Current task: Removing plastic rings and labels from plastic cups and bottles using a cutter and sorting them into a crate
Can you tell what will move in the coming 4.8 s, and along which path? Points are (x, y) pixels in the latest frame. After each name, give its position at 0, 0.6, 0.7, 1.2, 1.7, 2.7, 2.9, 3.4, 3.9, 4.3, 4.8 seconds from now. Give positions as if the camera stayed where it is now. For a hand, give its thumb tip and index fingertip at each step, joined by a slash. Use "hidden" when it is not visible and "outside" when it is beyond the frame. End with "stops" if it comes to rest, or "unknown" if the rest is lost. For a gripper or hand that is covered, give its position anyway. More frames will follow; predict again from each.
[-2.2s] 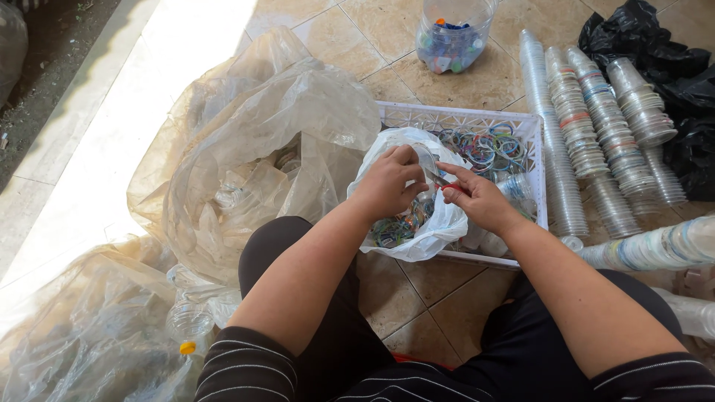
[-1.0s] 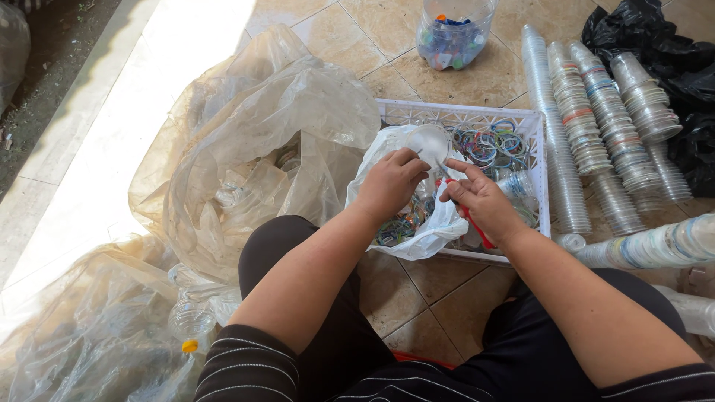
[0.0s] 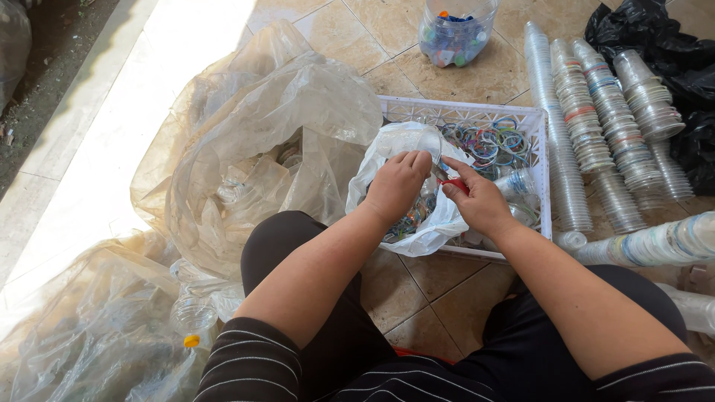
red utility cutter: (456, 185) (450, 180) (454, 174) (448, 179) (449, 171) (449, 175) (466, 161) (458, 178) (490, 182) (446, 178) (444, 178)
clear plastic cup: (422, 150) (421, 155) (421, 155) (418, 155) (422, 157) (422, 154) (424, 157) (425, 160) (429, 187) (418, 200) (417, 202)
left hand: (431, 167)/(423, 171) (429, 174)/(418, 170) (427, 174)/(418, 170) (426, 173)/(420, 169) (429, 175)/(423, 175) (432, 171)/(422, 173) (434, 176)/(425, 177) (432, 175)/(424, 176) (425, 162)/(422, 164) (418, 156)/(421, 168) (417, 160)/(419, 171)
right hand: (446, 184)/(444, 158) (448, 183)/(438, 165) (452, 178)/(444, 160) (445, 184)/(436, 163) (457, 175)/(445, 156) (447, 180)/(435, 162) (467, 166)/(458, 148) (451, 179)/(450, 154) (462, 174)/(465, 172) (451, 180)/(442, 159) (449, 180)/(435, 164)

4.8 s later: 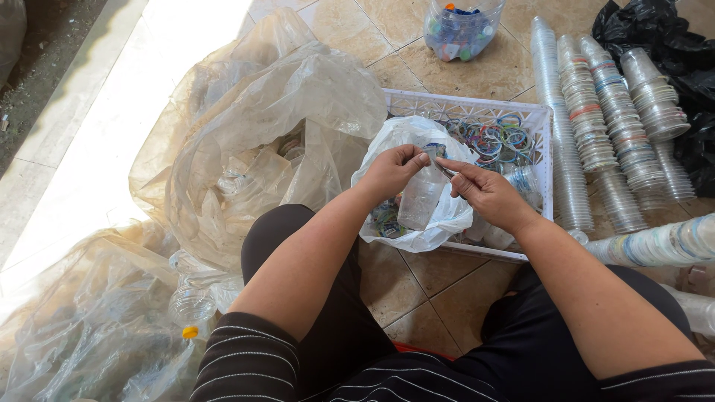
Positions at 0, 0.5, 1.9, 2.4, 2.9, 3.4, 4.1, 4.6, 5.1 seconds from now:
red utility cutter: (450, 174) (448, 174) (480, 201) (490, 195) (503, 196) (512, 198) (515, 206) (504, 220) (497, 219)
clear plastic cup: (421, 198) (418, 196) (409, 176) (407, 167) (410, 169) (417, 181) (424, 195) (432, 174) (462, 179)
left hand: (423, 155)/(425, 166) (422, 157)/(423, 166) (392, 138)/(399, 144) (386, 132)/(393, 135) (389, 133)/(397, 138) (407, 142)/(410, 147) (420, 159)/(423, 162) (415, 161)/(415, 163) (430, 167)/(430, 171)
right hand: (455, 176)/(441, 160) (453, 175)/(439, 161) (457, 165)/(454, 165) (467, 173)/(464, 171) (478, 179)/(474, 179) (477, 188)/(484, 184) (485, 182)/(492, 186) (486, 194)/(486, 196) (471, 193)/(480, 189)

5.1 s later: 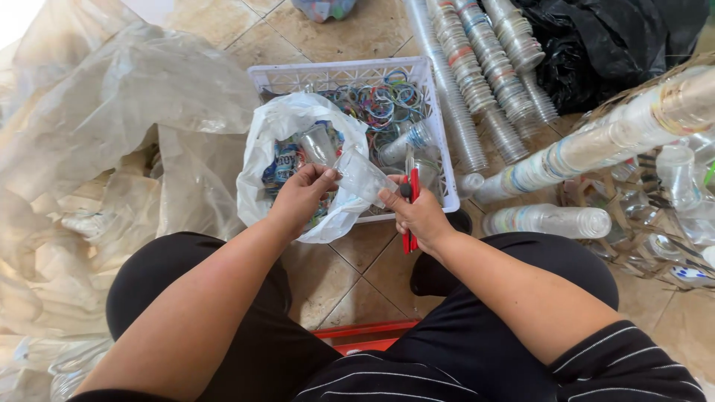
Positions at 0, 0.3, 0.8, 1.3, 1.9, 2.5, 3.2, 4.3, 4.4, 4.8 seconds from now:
red utility cutter: (411, 207) (452, 171) (483, 163) (470, 176) (417, 179) (429, 149) (386, 151) (361, 169) (362, 172) (361, 176)
clear plastic cup: (364, 179) (398, 147) (473, 184) (465, 187) (473, 183) hidden hidden hidden hidden hidden
clear plastic cup: hidden (383, 184) (383, 184) (383, 184) (383, 184) (394, 168) (319, 164) (299, 163) stops
left hand: (333, 171)/(335, 174) (336, 166)/(334, 163) (333, 168)/(330, 166) (333, 162)/(332, 163) (335, 155)/(333, 156) (333, 162)/(328, 158) (341, 182)/(314, 143) (332, 186)/(302, 132) stops
right hand: (378, 189)/(389, 179) (420, 153)/(438, 155) (479, 187)/(495, 172) (467, 195)/(482, 183) (411, 190)/(410, 176) (419, 161)/(418, 157) (362, 166)/(366, 158) (354, 175)/(349, 165) (356, 179)/(354, 169) (355, 181)/(355, 176)

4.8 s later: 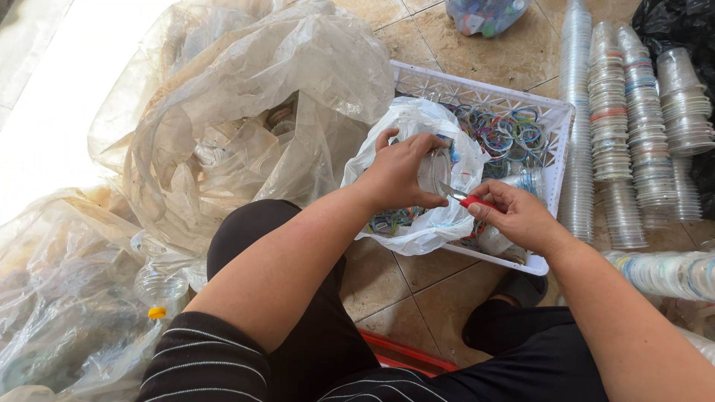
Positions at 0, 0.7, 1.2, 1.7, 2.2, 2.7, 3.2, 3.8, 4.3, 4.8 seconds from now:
red utility cutter: (475, 203) (478, 205) (482, 199) (499, 199) (499, 210) (489, 215) (460, 197) stops
clear plastic cup: (433, 174) (431, 175) (430, 181) (438, 176) (452, 177) (454, 179) (435, 172) stops
left hand: (446, 204)/(442, 147) (442, 212)/(434, 163) (440, 215)/(436, 177) (450, 208)/(444, 155) (461, 191)/(455, 143) (467, 213)/(461, 145) (440, 195)/(443, 138) (437, 198)/(439, 150) (434, 199)/(440, 152) (428, 193)/(435, 147)
right hand: (468, 207)/(467, 200) (469, 211)/(469, 198) (471, 208)/(473, 194) (476, 198)/(475, 189) (479, 195)/(478, 194) (467, 199)/(470, 198) (461, 201)/(464, 191) stops

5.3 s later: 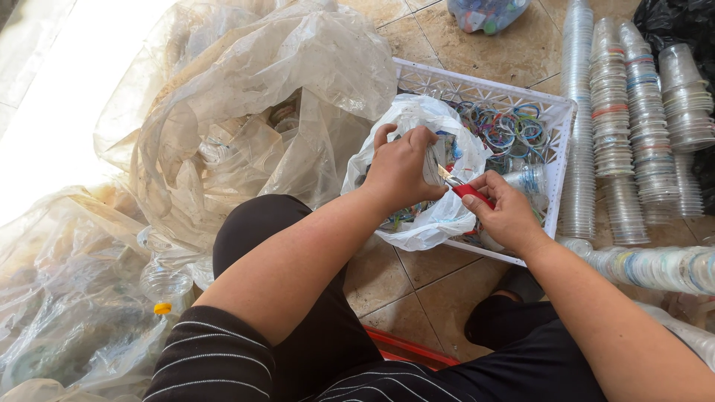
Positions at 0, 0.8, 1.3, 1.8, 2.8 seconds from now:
red utility cutter: (467, 193) (468, 192) (498, 196) (514, 189) (564, 199)
clear plastic cup: (435, 165) (437, 165) (440, 153) (433, 197) (514, 149)
left hand: (440, 188)/(432, 140) (444, 191)/(435, 141) (448, 199)/(436, 148) (455, 194)/(448, 148) (467, 145)/(464, 130)
right hand: (465, 198)/(469, 189) (464, 197)/(469, 187) (476, 192)/(478, 182) (489, 180)/(488, 169) (547, 179)/(554, 166)

